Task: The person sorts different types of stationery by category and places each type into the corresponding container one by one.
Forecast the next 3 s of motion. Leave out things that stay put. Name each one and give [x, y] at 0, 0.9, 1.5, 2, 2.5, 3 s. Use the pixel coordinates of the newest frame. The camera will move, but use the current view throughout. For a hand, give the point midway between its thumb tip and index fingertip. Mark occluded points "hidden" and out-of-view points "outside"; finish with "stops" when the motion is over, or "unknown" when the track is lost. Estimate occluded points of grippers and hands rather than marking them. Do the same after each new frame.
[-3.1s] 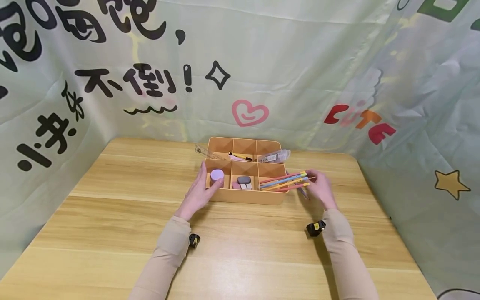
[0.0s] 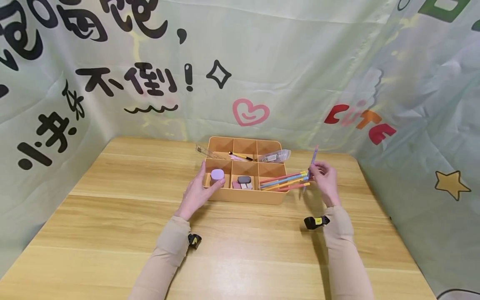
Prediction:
purple pencil: [310, 171] [338, 155] [322, 155] [303, 160] [287, 169] hidden
right hand: [315, 165] [345, 153] [336, 150] [319, 150] [309, 159] unknown

